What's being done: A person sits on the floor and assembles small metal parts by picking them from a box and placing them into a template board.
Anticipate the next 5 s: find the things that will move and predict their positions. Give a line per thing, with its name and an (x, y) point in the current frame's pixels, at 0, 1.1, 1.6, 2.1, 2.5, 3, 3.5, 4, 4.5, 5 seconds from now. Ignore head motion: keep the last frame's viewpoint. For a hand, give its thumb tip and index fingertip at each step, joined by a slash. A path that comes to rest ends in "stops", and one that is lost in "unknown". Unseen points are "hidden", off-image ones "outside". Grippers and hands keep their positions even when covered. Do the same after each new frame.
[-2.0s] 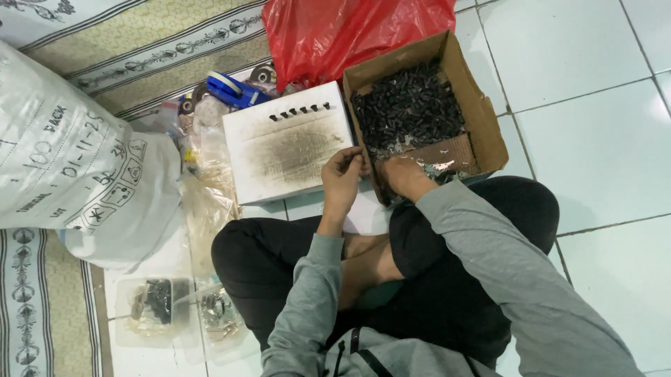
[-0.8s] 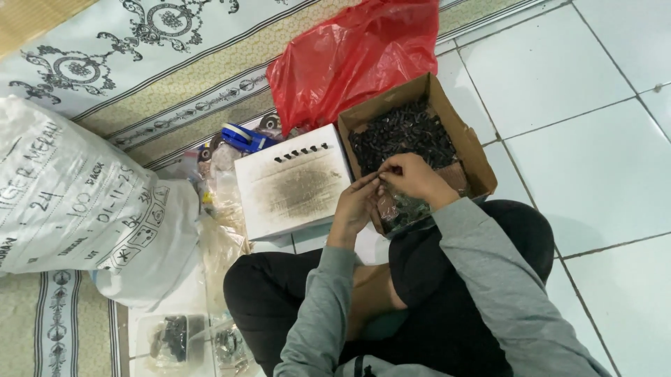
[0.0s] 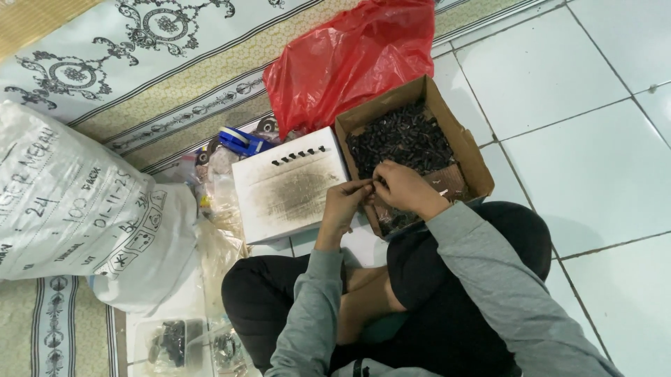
small black part with metal clip: (372, 182) (375, 179) (370, 179) (362, 190) (349, 216) (350, 218) (333, 214) (319, 210) stops
left hand: (372, 187)/(371, 181) (373, 181)/(374, 177) (369, 180)/(371, 178) (350, 196)/(353, 186) (345, 219)/(345, 209) (346, 223)/(347, 214) (326, 216)/(329, 208) (309, 215)/(311, 208) (300, 217)/(300, 204) (309, 213)/(309, 205)
right hand: (374, 183)/(376, 182) (376, 179)/(376, 183) (374, 180)/(373, 172) (371, 193)/(370, 190) (352, 217)/(350, 216) (354, 219)/(354, 223) (337, 214)/(337, 212) (326, 213)/(325, 212) (319, 209)/(321, 208) (316, 212)/(317, 212)

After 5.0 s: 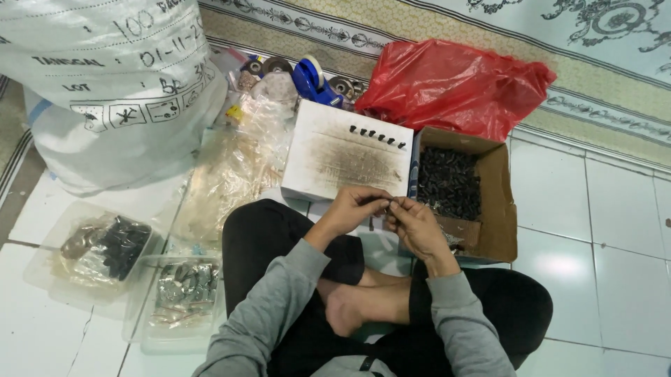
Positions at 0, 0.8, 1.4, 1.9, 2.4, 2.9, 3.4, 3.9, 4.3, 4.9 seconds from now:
small black part with metal clip: (391, 200) (379, 181) (378, 190) (375, 180) (351, 126) (345, 125) (348, 130) stops
handful of small black parts: hidden hidden hidden hidden (358, 188) (360, 191) (362, 194) (375, 216) hidden hidden
left hand: (388, 202)/(392, 194) (374, 182)/(377, 175) (375, 189)/(376, 186) (372, 181)/(372, 177) (369, 188)/(369, 184) (368, 193)/(368, 191) (373, 195)/(372, 191) (386, 219)/(388, 213) (430, 220)/(432, 212) (423, 200)/(424, 199)
right hand: (388, 203)/(386, 204) (386, 182)/(385, 178) (381, 193)/(380, 189) (373, 185)/(375, 174) (353, 132)/(353, 124) (344, 131)/(345, 124) (382, 117)/(386, 103) (449, 240)/(454, 232) (438, 224)/(446, 217) (451, 209)/(446, 203)

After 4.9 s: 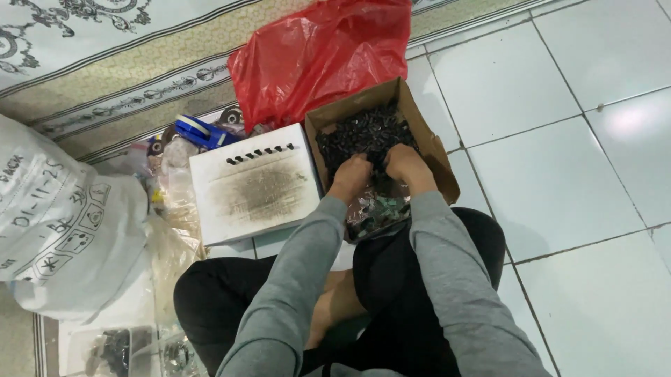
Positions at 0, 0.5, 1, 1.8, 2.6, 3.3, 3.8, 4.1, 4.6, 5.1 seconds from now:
small black part with metal clip: hidden hidden hidden hidden (324, 200) (265, 234) (250, 221) (233, 179) (232, 164) (231, 165)
handful of small black parts: hidden hidden hidden hidden (304, 211) (245, 246) (238, 234) (235, 224) (249, 218) (246, 221)
left hand: (364, 173)/(367, 171) (366, 161)/(371, 155) (374, 175)/(375, 170) (378, 178)/(374, 186) (319, 205)/(322, 197) (261, 234)/(261, 226) (249, 221)/(248, 212) (241, 214)/(241, 205) (254, 211)/(255, 203) (251, 212)/(252, 204)
right hand: (392, 168)/(388, 163) (381, 170)/(378, 167) (375, 193)/(384, 190) (383, 180)/(391, 180) (341, 192)/(340, 189) (275, 228)/(274, 228) (254, 222)/(255, 215) (238, 179)/(236, 174) (238, 165)/(235, 160) (238, 165)/(232, 160)

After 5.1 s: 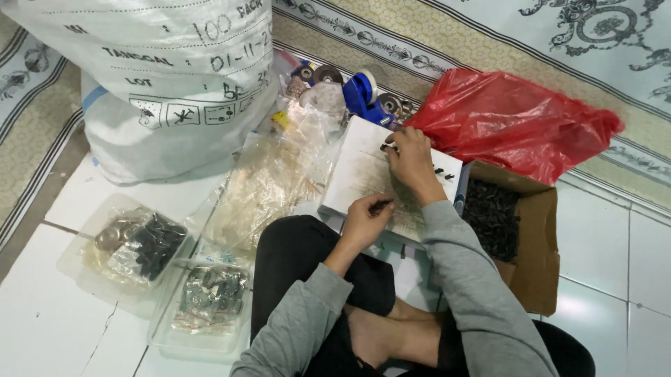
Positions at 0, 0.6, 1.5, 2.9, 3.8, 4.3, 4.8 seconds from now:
handful of small black parts: (377, 207) (381, 205) hidden hidden (423, 244) (416, 249) (412, 248)
left hand: (393, 206)/(392, 198) (395, 203)/(395, 197) (469, 227)/(467, 229) (462, 243)/(458, 242) (442, 252)/(440, 239) (439, 254)/(439, 244) (435, 249)/(436, 244)
right hand: (388, 151)/(388, 144) (501, 212)/(505, 207) (490, 259)/(487, 253) (500, 241)/(494, 243) (469, 249)/(463, 246) (450, 250)/(445, 249) (445, 252)/(441, 253)

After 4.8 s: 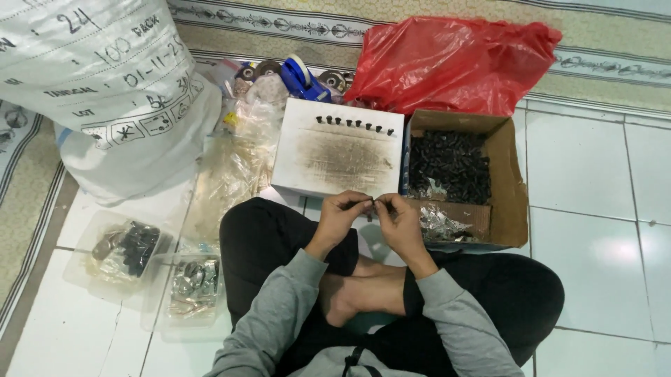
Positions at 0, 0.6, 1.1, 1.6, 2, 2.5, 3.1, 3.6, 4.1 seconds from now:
small black part with metal clip: (373, 200) (378, 198) (373, 195) (338, 135) (314, 118) stops
handful of small black parts: (349, 205) (354, 200) (352, 203) (358, 195) (362, 201) (356, 201) (368, 202) hidden hidden
left hand: (371, 202)/(372, 197) (372, 199)/(372, 191) (369, 197)/(371, 191) (369, 197)/(370, 186) (369, 201)/(375, 194) (362, 206)/(365, 191) (375, 204)/(379, 198) (377, 244)/(371, 241) (375, 240)/(370, 240)
right hand: (377, 202)/(375, 203) (385, 197)/(382, 197) (379, 196)/(375, 197) (339, 138)/(338, 133) (315, 120)/(316, 117) (314, 125)/(316, 119) (401, 158)/(402, 149) (428, 203)/(429, 200) (421, 220)/(422, 214)

